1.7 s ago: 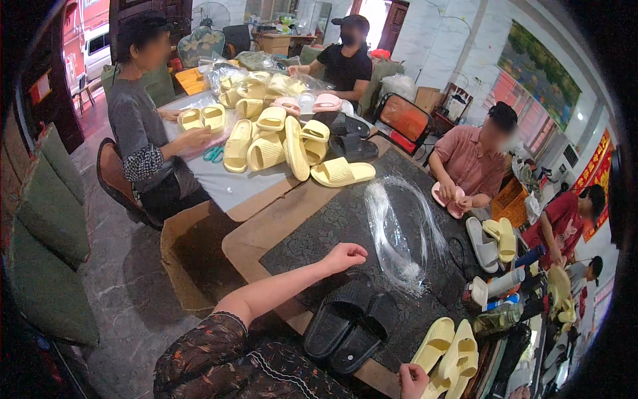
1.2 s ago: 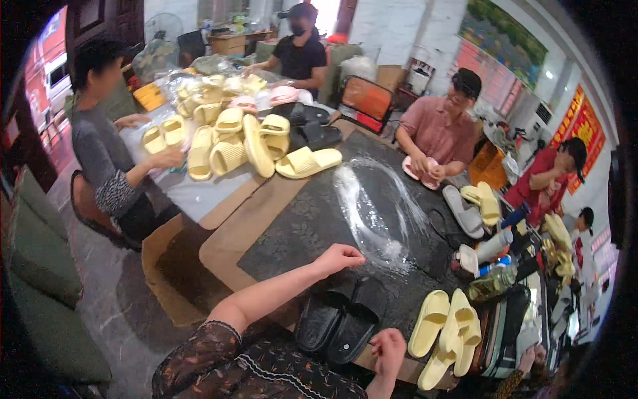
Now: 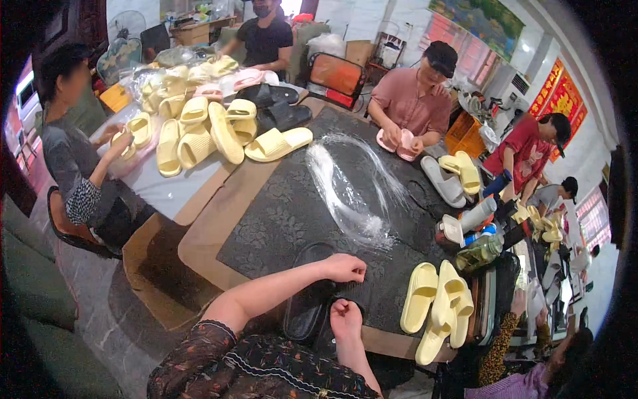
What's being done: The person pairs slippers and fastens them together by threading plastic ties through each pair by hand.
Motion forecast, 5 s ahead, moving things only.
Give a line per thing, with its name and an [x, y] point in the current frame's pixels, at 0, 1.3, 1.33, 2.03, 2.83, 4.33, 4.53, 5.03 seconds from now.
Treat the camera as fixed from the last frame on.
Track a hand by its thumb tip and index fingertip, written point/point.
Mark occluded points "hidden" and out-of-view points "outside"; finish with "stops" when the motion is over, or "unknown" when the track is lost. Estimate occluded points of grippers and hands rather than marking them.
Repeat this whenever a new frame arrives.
clear plastic tie: [357, 286] [350, 244] [351, 243] [353, 251] [353, 253] [357, 259] stops
left hand: [361, 280]/[359, 276] [346, 237]/[351, 236] [346, 238]/[352, 236] [350, 247]/[353, 244] [351, 249]/[353, 247] [356, 257]/[355, 257] [355, 255]/[354, 254] [350, 257]/[350, 258]
right hand: [346, 300]/[348, 302] [355, 255]/[353, 256] [355, 254]/[352, 254] [354, 259]/[355, 257] [353, 260]/[354, 259] [358, 260]/[359, 261] [356, 259]/[357, 258] [354, 260]/[354, 262]

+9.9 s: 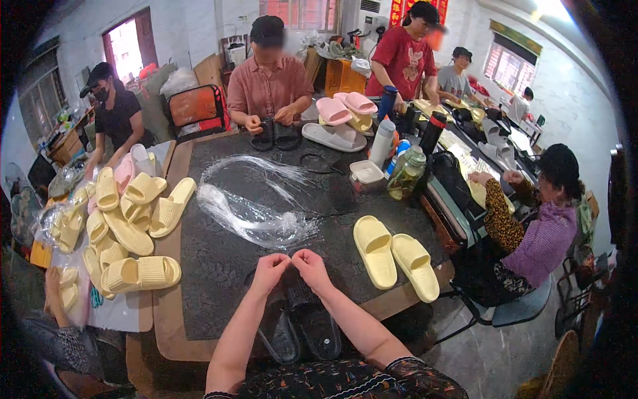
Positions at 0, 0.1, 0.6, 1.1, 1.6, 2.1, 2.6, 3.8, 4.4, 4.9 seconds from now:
pair of black slippers: [299, 319] [299, 319] [299, 319] [308, 319] [414, 234] [415, 246] stops
clear plastic tie: [290, 258] [290, 256] [285, 263] [303, 263] hidden hidden hidden hidden hidden hidden
left hand: [290, 259]/[291, 261] [287, 257]/[289, 259] [276, 251]/[278, 252] [297, 264]/[298, 260] [260, 280]/[259, 276] [263, 284]/[262, 281] [264, 285]/[263, 282] [287, 259]/[273, 240] [282, 255]/[264, 235] [160, 267]/[134, 264]
right hand: [294, 257]/[294, 260] [293, 256]/[293, 258] [301, 290]/[307, 289] [304, 316]/[314, 307] [420, 229]/[428, 227] [376, 336]/[376, 330] [395, 316]/[396, 309] [369, 237]/[363, 238] [458, 268]/[450, 269] [370, 277]/[363, 272]

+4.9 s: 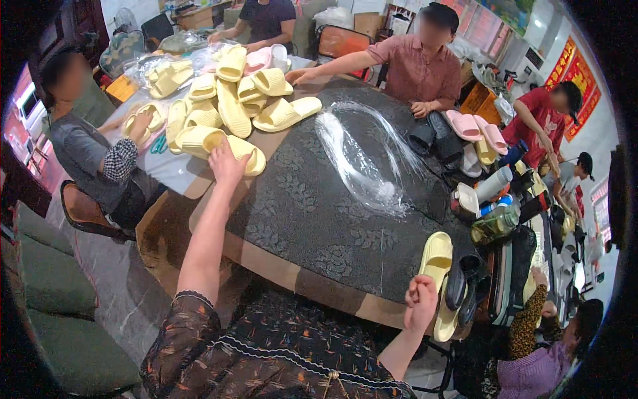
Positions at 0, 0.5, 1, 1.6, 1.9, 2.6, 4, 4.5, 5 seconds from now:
yellow slipper: [206, 144] [300, 258] [290, 274] [299, 259] [291, 269] [331, 263] [330, 269] stops
yellow slipper: [241, 156] [325, 227] [348, 265] [352, 265] [375, 272] [367, 271] stops
clear plastic tie: [415, 265] [384, 241] hidden hidden hidden [366, 255] [331, 234] [350, 248] [373, 263]
left hand: [245, 154]/[221, 137] [312, 259]/[302, 252] [321, 290]/[301, 249] [326, 277]/[325, 240] [302, 261]/[302, 241] [348, 257]/[359, 254] [329, 227]/[328, 220] [362, 230]/[356, 230] [365, 219]/[365, 218]
right hand: [420, 284]/[419, 275] [384, 270]/[384, 263] [332, 280]/[365, 254] [359, 276]/[377, 258] [397, 278]/[408, 263] [374, 265]/[376, 253] [335, 290]/[323, 295] [337, 258]/[330, 268] [384, 293]/[376, 297]

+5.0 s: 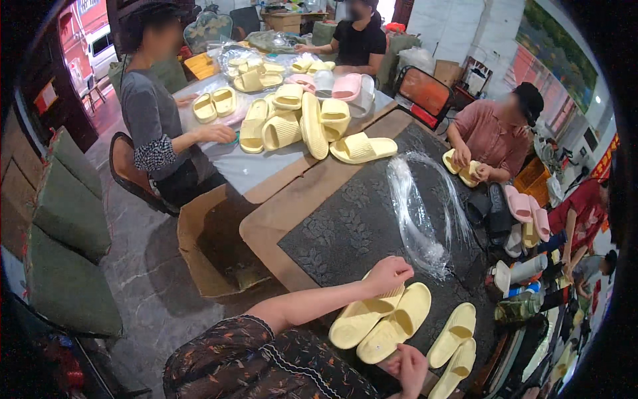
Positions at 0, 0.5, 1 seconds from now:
clear plastic tie: [405, 317] [423, 319] [417, 320]
right hand: [405, 347]/[397, 349] [455, 356]/[446, 358] [443, 371]/[432, 370]

